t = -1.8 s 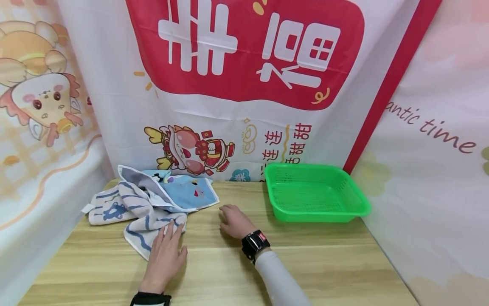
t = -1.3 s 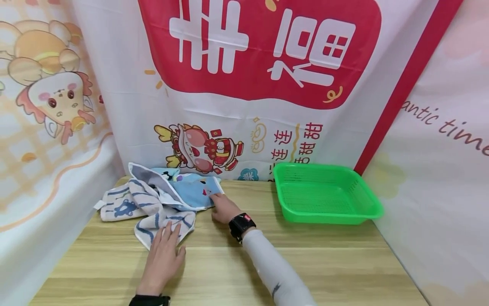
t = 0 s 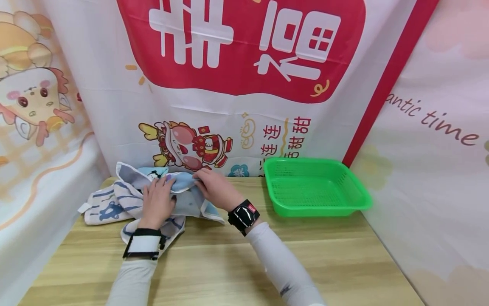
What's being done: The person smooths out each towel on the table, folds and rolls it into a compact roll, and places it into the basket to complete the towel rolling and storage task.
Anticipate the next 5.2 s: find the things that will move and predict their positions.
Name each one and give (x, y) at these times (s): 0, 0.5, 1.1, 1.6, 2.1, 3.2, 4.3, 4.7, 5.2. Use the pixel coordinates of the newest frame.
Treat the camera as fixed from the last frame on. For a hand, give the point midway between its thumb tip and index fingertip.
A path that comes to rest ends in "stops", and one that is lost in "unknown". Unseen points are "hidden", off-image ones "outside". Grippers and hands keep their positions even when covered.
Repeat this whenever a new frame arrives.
blue towel with stars and cartoon animals: (183, 192) (184, 191) (198, 175) (202, 235) (208, 229) (216, 256) (227, 264) stops
left hand: (170, 189) (152, 179) (160, 163) (169, 248) (169, 232) (189, 264) (168, 256) (169, 217) (166, 219)
right hand: (190, 182) (207, 188) (235, 172) (248, 234) (252, 239) (267, 261) (280, 253) (281, 229) (282, 232)

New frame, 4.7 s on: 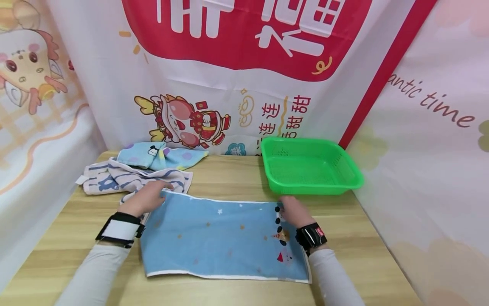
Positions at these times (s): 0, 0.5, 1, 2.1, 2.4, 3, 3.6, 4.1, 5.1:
blue towel with stars and cartoon animals: (223, 236) (222, 237) (223, 233) (223, 207) (225, 210) (226, 217) (224, 218) stops
left hand: (167, 194) (164, 195) (158, 188) (153, 162) (156, 174) (153, 199) (146, 207) (149, 203) (156, 231)
right hand: (276, 207) (276, 210) (280, 208) (292, 185) (290, 192) (292, 204) (290, 227) (288, 226) (286, 227)

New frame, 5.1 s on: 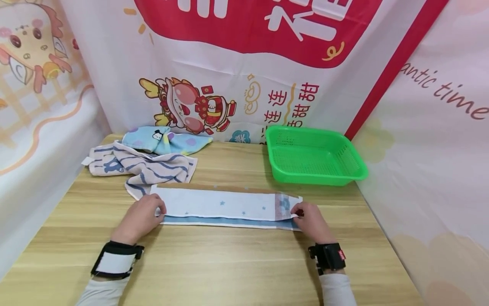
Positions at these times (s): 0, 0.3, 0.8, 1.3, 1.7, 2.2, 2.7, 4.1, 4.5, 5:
blue towel with stars and cartoon animals: (226, 207) (227, 208) (228, 210) (232, 207) (243, 206) (250, 198) (252, 200) (247, 202) (242, 202) (222, 202)
left hand: (160, 215) (157, 207) (169, 198) (188, 195) (196, 196) (205, 188) (205, 190) (203, 191) (208, 191) (219, 182)
right hand: (288, 216) (294, 211) (281, 216) (275, 209) (289, 209) (298, 201) (313, 203) (306, 185) (264, 178) (224, 183)

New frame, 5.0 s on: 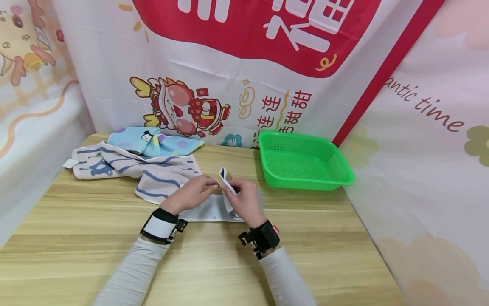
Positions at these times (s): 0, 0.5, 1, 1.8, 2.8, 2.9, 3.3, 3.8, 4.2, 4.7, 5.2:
blue towel with stars and cartoon animals: (218, 207) (215, 207) (221, 203) (215, 202) (214, 202) (214, 202) (210, 202) (216, 211) (201, 196) (201, 193) (216, 199)
left hand: (215, 186) (213, 189) (203, 192) (196, 198) (186, 181) (186, 179) (177, 185) (216, 208) (212, 210) (207, 208) (215, 209)
right hand: (220, 187) (208, 194) (235, 189) (231, 201) (231, 198) (231, 196) (229, 199) (232, 205) (223, 208) (210, 227) (212, 229)

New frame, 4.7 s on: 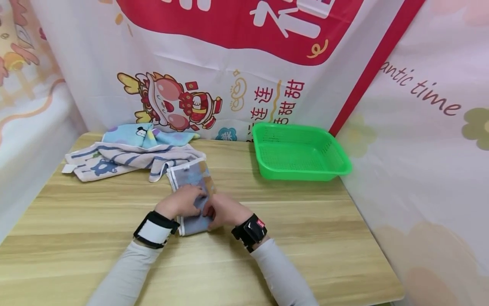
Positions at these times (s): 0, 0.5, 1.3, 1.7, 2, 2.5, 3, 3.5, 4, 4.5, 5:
blue towel with stars and cartoon animals: (193, 189) (208, 195) (210, 187) (211, 187) (210, 185) (211, 184) (214, 186) (214, 186) (212, 182) (215, 190) (213, 192)
left hand: (200, 204) (208, 204) (203, 206) (202, 210) (202, 205) (206, 198) (207, 204) (210, 195) (208, 195) (211, 192) (207, 187)
right hand: (203, 223) (204, 224) (211, 218) (213, 212) (211, 203) (215, 207) (213, 202) (217, 200) (215, 195) stops

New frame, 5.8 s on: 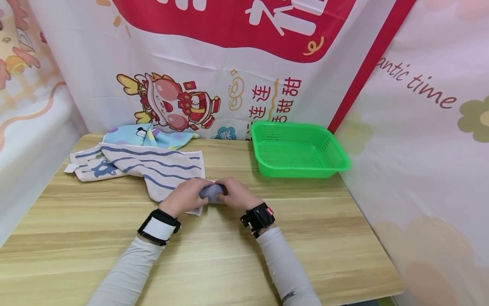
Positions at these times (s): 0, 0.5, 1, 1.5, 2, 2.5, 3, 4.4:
blue towel with stars and cartoon animals: (213, 192) (208, 187) (205, 184) (237, 149) (272, 136) (264, 143) (262, 144) (265, 148)
left hand: (208, 191) (205, 184) (199, 182) (180, 171) (177, 171) (175, 171) (174, 170) (153, 177)
right hand: (210, 191) (210, 190) (209, 189) (236, 154) (274, 139) (263, 150) (260, 144) (181, 167)

